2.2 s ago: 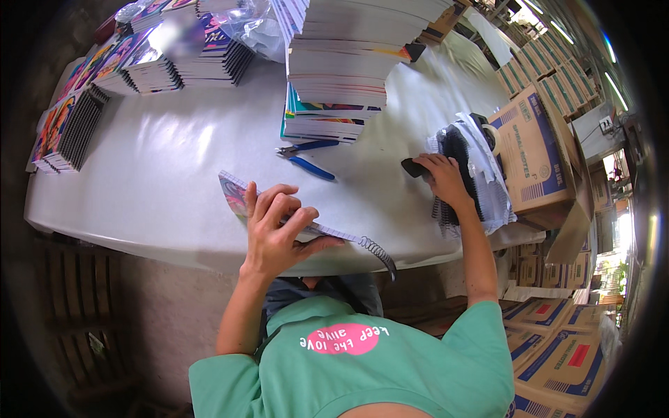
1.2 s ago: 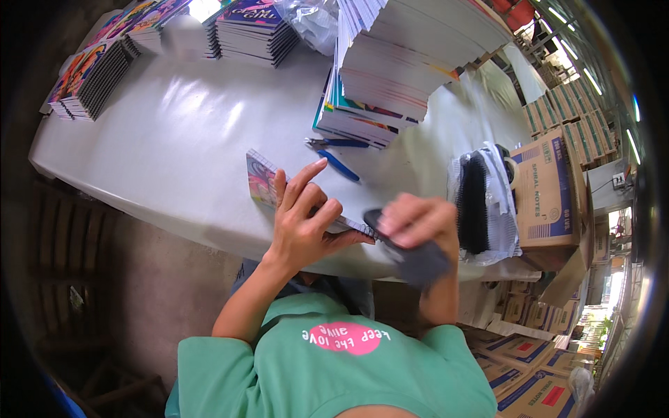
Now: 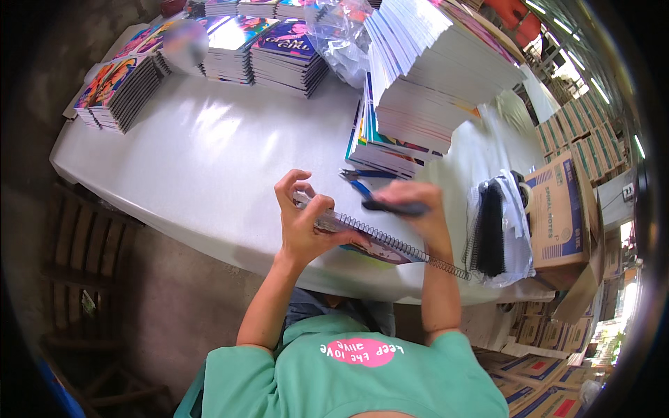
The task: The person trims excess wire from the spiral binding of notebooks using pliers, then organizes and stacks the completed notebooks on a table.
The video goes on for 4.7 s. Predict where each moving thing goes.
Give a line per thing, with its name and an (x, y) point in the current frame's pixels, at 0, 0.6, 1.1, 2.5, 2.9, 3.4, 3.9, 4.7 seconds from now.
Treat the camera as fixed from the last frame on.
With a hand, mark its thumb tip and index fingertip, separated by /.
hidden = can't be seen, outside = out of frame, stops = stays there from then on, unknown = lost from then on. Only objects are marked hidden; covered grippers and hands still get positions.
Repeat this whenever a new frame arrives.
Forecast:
colorful spiral notebook: (361, 236) (368, 240) (361, 248) (250, 189) (265, 187) (241, 193) (224, 178) (224, 178)
colorful spiral notebook: hidden hidden hidden hidden hidden (463, 18) (471, 23) (520, 47)
blue-handled pliers: (361, 180) (361, 180) (361, 180) (296, 238) (303, 254) (371, 225) stops
black rubber pad: (395, 207) (339, 196) (410, 191) (436, 222) stops
black spiral coil: (389, 240) (374, 232) (364, 243) (269, 179) (271, 173) (211, 174) (198, 165) (198, 165)
left hand: (362, 238)/(328, 208) (354, 236)/(304, 189) (325, 223)/(310, 212) (256, 225)/(249, 203) (236, 219)/(212, 200) (205, 211)/(186, 200) (227, 174)/(185, 163) (483, 91)/(477, 19)
right hand: (387, 213)/(374, 202) (357, 203)/(340, 187) (422, 206)/(415, 192) (305, 256)/(296, 215) (301, 270)/(292, 244) (419, 198)/(449, 164) (499, 50)/(495, 61) (551, 41)/(557, 33)

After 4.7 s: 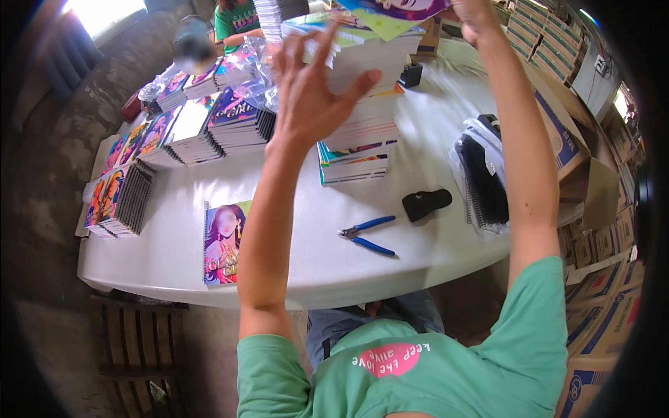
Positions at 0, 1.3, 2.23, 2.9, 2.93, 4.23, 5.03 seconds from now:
colorful spiral notebook: (397, 13) (333, 247) (332, 247) (333, 248) (333, 248) (328, 249) (325, 248)
black rubber pad: (425, 204) (425, 204) (425, 204) (425, 204) (425, 204) (443, 198) (366, 215)
black spiral coil: hidden hidden (417, 228) (418, 239) (416, 240) (414, 258) (411, 248)
left hand: (378, 79)/(339, 22) (363, 247)/(361, 237) (374, 248)/(371, 235) (381, 246)/(371, 246) (381, 246)/(370, 246) (382, 257)/(357, 257) (371, 257)/(334, 229)
right hand: outside (468, 160)/(477, 144) (408, 236)/(399, 223) (415, 246)/(405, 236) (415, 247)/(404, 237) (431, 216)/(427, 194) (384, 225)/(369, 220)

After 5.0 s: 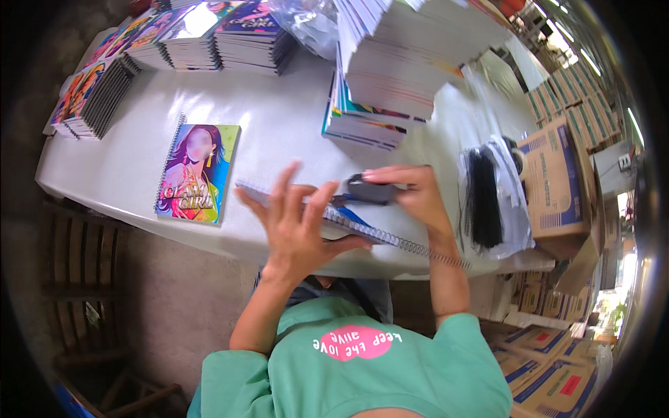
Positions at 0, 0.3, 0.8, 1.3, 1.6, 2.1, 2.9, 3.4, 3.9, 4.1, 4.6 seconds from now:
colorful spiral notebook: (311, 214) (328, 218) (333, 215) (325, 219) (286, 205) (300, 182) (255, 203) (186, 192) (204, 173) stops
blue-handled pliers: (347, 211) (347, 211) (347, 211) (347, 211) (347, 211) (339, 253) (344, 231) (399, 216) stops
black rubber pad: (371, 190) (405, 226) (325, 158) (348, 149) (415, 174) stops
black spiral coil: (408, 246) (356, 220) (348, 207) (335, 210) (289, 183) (311, 178) (262, 195) (240, 197) (233, 182) (233, 176) (231, 183)
left hand: (356, 238)/(327, 194) (342, 224)/(298, 199) (330, 212)/(269, 170) (297, 189)/(263, 181) (241, 188)/(235, 185) (285, 217)/(269, 205) (230, 215)/(211, 199) (236, 103)/(251, 72) (193, 178)/(186, 160) (187, 174)/(184, 157) (158, 165)/(142, 145)
right hand: (382, 207)/(368, 195) (368, 200)/(355, 189) (338, 180)/(319, 167) (361, 163)/(344, 146) (383, 204)/(389, 174) (337, 266)/(342, 223) (341, 253)/(346, 215) (233, 170)/(244, 128) (232, 179)/(258, 135) (242, 182)/(234, 144) (487, 10)/(491, 23)

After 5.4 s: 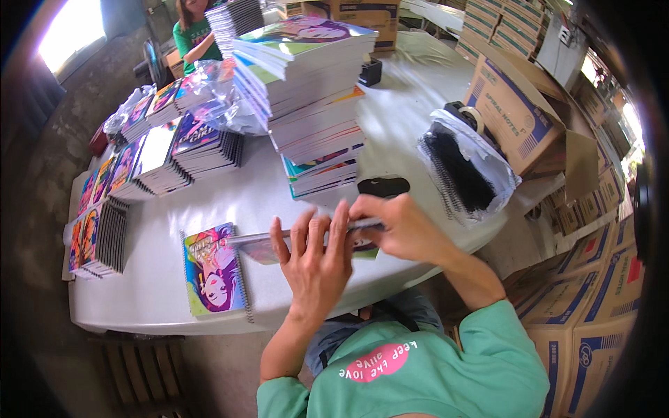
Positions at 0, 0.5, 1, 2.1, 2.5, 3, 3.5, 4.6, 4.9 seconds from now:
colorful spiral notebook: (305, 242) (307, 260) (306, 266) (309, 265) (310, 263) (301, 265) (309, 269) (330, 258) (328, 256)
black rubber pad: (383, 187) (383, 187) (383, 187) (383, 187) (371, 188) (368, 239) (371, 218) (310, 242) (306, 216)
black spiral coil: hidden hidden hidden (394, 241) (401, 242) (404, 250) (378, 250) (346, 249) (334, 248)
left hand: (349, 234)/(346, 207) (337, 255)/(337, 242) (368, 245)/(336, 240) (357, 256)/(330, 246) (359, 258)/(330, 257) (358, 260)/(327, 259) (333, 263)/(292, 254) (323, 255)/(270, 249) (320, 256)/(260, 240)
right hand: (358, 236)/(351, 214) (440, 161)/(438, 144) (395, 220)/(378, 197) (381, 246)/(366, 222) (391, 194)/(373, 184) (384, 241)/(373, 243) (357, 227)/(339, 224) (329, 231)/(309, 228) (315, 227)/(291, 224)

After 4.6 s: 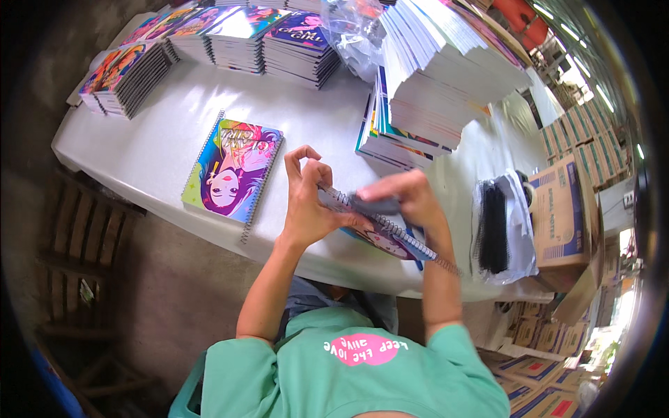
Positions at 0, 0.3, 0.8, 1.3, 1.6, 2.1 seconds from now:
colorful spiral notebook: (376, 230) (374, 226) (364, 213) (357, 183) (361, 180) (326, 172)
blue-handled pliers: (412, 238) (412, 238) (413, 238) (380, 238) stops
black rubber pad: (374, 204) (386, 178) (422, 185) stops
black spiral coil: (397, 231) (385, 223) (368, 194) (361, 179) (367, 179) (329, 168)
left hand: (369, 222)/(327, 183) (366, 222)/(318, 168) (321, 186)/(315, 187) (337, 204)/(325, 190) (343, 208)/(337, 195) (303, 197)/(291, 188)
right hand: (390, 205)/(380, 189) (377, 192)/(362, 174) (410, 240)/(430, 213) (366, 261)/(369, 227) (367, 263)/(365, 227) (375, 255)/(382, 231)

